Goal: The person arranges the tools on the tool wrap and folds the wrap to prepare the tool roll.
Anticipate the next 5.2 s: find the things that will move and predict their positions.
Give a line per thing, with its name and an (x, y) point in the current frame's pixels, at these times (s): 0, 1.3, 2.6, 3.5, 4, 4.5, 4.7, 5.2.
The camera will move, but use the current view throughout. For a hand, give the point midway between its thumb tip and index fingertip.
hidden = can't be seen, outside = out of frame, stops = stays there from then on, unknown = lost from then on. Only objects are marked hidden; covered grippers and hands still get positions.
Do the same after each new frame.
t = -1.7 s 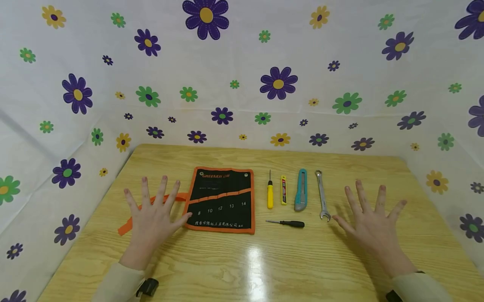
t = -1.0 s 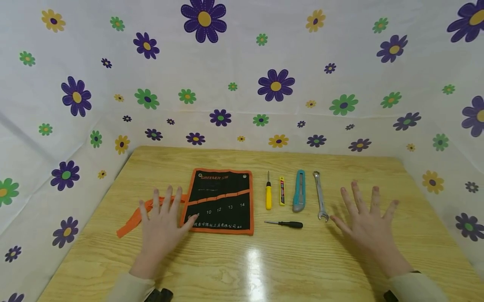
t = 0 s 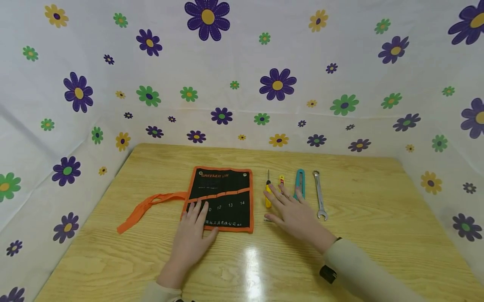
left hand: (216, 212) (227, 216) unknown
right hand: (266, 201) (243, 205) (233, 226) (217, 238) (211, 237) (209, 237) (215, 232) (267, 203)

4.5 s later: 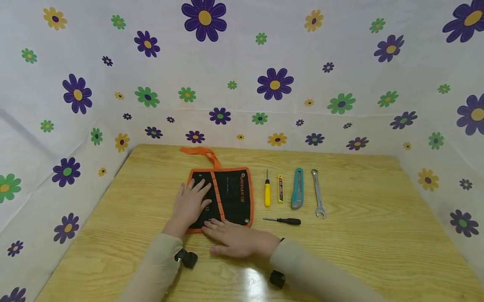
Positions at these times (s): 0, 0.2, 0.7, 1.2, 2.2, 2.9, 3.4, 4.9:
teal utility knife: (298, 188) (298, 188) (298, 188) (298, 188) (297, 186) (297, 184) (278, 188) (245, 215)
left hand: (214, 191) (213, 190) (207, 198) (208, 205) unknown
right hand: (208, 236) (214, 231) (266, 202) (293, 187) (296, 189) (298, 188) (283, 194) (255, 215)

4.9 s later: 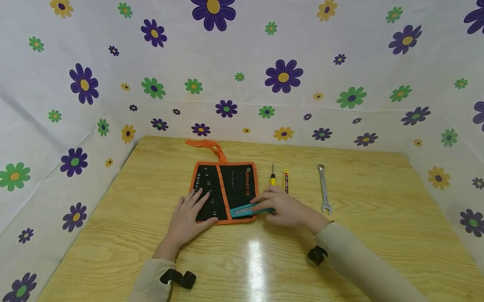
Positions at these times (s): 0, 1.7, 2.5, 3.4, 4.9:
teal utility knife: (251, 210) (240, 214) stops
right hand: (260, 210) (240, 213) (239, 213) (274, 212) (293, 214)

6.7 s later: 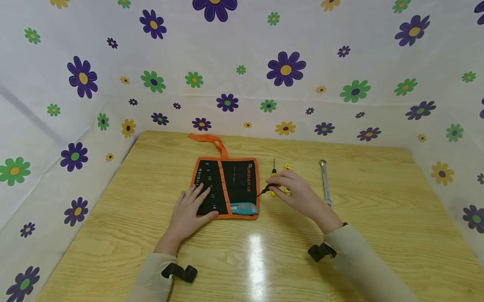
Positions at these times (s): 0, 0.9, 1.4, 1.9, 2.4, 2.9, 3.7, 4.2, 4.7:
black screwdriver: (268, 188) (254, 185) (250, 185) (243, 189) (238, 196) stops
right hand: (269, 186) (258, 184) (258, 180) (252, 185) (246, 194) (240, 194) (242, 193) (262, 184) (279, 179)

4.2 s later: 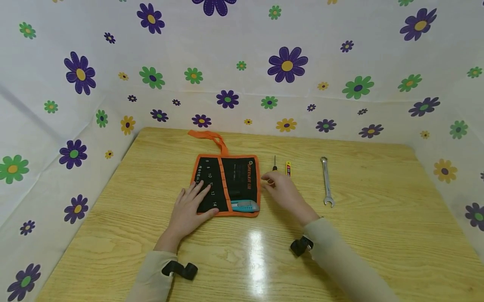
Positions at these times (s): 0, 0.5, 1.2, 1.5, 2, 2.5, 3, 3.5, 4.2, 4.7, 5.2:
silver combination wrench: (327, 182) (327, 182) (327, 182) (327, 181) (327, 180) (330, 178) (331, 174) (303, 170) (263, 177) (252, 180) (248, 180)
right hand: (262, 182) (280, 177) (320, 181) (325, 186) (324, 188) (328, 190) (332, 180) (309, 174) (275, 176) (264, 174) (260, 175)

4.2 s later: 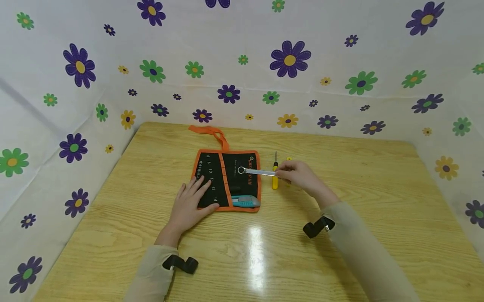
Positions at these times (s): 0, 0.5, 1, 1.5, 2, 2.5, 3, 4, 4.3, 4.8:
silver combination wrench: (264, 173) (253, 176) (249, 176) (246, 177) (241, 176) (237, 177) (235, 177) (234, 177) (232, 176) (230, 177)
right hand: (276, 172) (265, 170) (261, 171) (257, 172) (247, 171) (243, 172) (243, 176) (248, 177) (242, 177) (236, 178)

